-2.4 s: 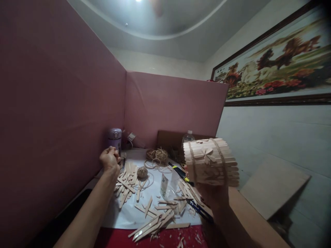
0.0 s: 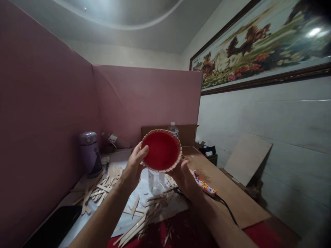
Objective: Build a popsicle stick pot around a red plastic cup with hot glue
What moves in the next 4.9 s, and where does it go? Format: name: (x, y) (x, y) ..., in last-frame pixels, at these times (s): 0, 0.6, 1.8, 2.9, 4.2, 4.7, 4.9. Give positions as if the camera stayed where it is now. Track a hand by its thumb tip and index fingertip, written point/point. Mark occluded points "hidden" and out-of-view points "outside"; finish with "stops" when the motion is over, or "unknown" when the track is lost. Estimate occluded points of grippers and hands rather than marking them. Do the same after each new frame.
popsicle stick pot with red cup inside: (161, 151) (139, 143) hidden (129, 142) hidden hidden hidden
right hand: (185, 158)/(171, 149) (166, 151)/(166, 157) (150, 134)/(148, 137) (143, 142)/(145, 137) (177, 169)/(175, 168) (174, 172)/(171, 171) (174, 172)/(172, 171)

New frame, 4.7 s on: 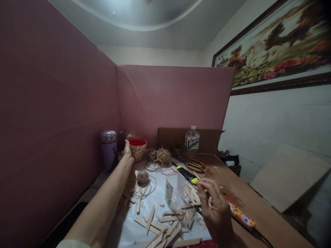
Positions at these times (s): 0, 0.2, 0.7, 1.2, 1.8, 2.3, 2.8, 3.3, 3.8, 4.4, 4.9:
clear plastic container: (175, 194) (175, 194) (175, 194) (175, 194) (175, 194) (167, 183) (169, 187) stops
bunch of popsicle sticks: (165, 237) (165, 237) (165, 237) (165, 237) (165, 237) (165, 237) (165, 237) (176, 228) (173, 217) (171, 206) (168, 206)
right hand: (199, 188)/(195, 185) (199, 187)/(196, 185) (196, 185)/(200, 189) (195, 185)/(196, 190) (194, 183)/(195, 192) (197, 181)/(194, 187) (198, 182)/(195, 187) (210, 176)/(206, 181) (194, 193)/(192, 196) (199, 201)/(201, 200) (209, 203)/(204, 205)

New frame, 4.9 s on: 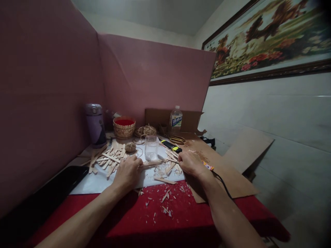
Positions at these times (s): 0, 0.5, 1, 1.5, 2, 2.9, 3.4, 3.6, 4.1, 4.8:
bunch of popsicle sticks: (151, 164) (150, 164) (150, 164) (150, 165) (149, 165) (150, 164) (149, 168) (151, 166) (153, 164) (162, 163)
left hand: (142, 164)/(141, 168) (142, 166)/(141, 167) (142, 165)/(141, 168) (138, 166)/(141, 168) (140, 166)/(141, 169) (143, 167)/(144, 169) (143, 164)/(141, 163) (143, 169)/(142, 169) (146, 167)/(145, 172) (159, 158)/(161, 159)
right hand: (183, 161)/(180, 164) (174, 157)/(174, 158) (180, 153)/(179, 155) (178, 161)/(173, 163) (179, 158)/(175, 160) (174, 165)/(167, 165) (173, 159)/(171, 160) (174, 150)/(173, 150) (180, 146)/(178, 145) (179, 147)/(177, 149)

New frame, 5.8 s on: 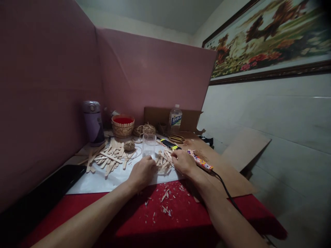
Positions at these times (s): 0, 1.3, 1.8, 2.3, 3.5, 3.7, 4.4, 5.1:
dark blue-handled cutters: (183, 167) (183, 167) (183, 167) (183, 167) (183, 167) (181, 166) (171, 137) (161, 135)
right hand: (174, 157)/(170, 158) (183, 151)/(178, 149) (179, 156)/(172, 151) (175, 155)/(172, 155) (187, 167)/(187, 168) (189, 172)/(189, 171) (176, 140)/(179, 140) (177, 143)/(179, 140)

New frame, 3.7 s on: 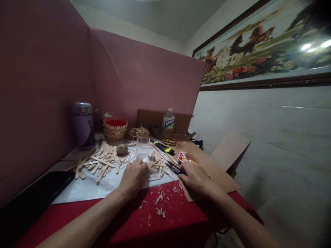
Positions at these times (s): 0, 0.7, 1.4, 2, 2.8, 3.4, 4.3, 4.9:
dark blue-handled cutters: (175, 168) (165, 140) (155, 136) stops
black and yellow utility knife: (164, 147) (164, 147) (164, 147) (164, 147) (162, 144) (158, 141) (165, 137) (165, 137)
right hand: (182, 173)/(182, 173) (170, 143)/(172, 143) (170, 146)/(172, 143) unknown

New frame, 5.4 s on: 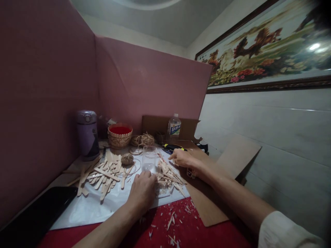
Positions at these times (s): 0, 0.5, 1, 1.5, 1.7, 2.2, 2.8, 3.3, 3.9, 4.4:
left hand: (154, 181)/(156, 184) (154, 181)/(156, 184) (153, 181)/(155, 184) (154, 181)/(155, 185) (154, 181)/(155, 184) (153, 181)/(155, 184) (154, 181)/(155, 184) (154, 180)/(155, 184) (150, 179)/(150, 180) (145, 181)/(149, 178)
right hand: (178, 161)/(171, 160) (176, 161)/(174, 163) (172, 165)/(170, 162) (172, 162)/(168, 163) (173, 160)/(166, 161) (162, 157)/(161, 155) (158, 159)/(157, 155) (184, 163)/(173, 161) (185, 183)/(180, 184) (165, 170)/(165, 174)

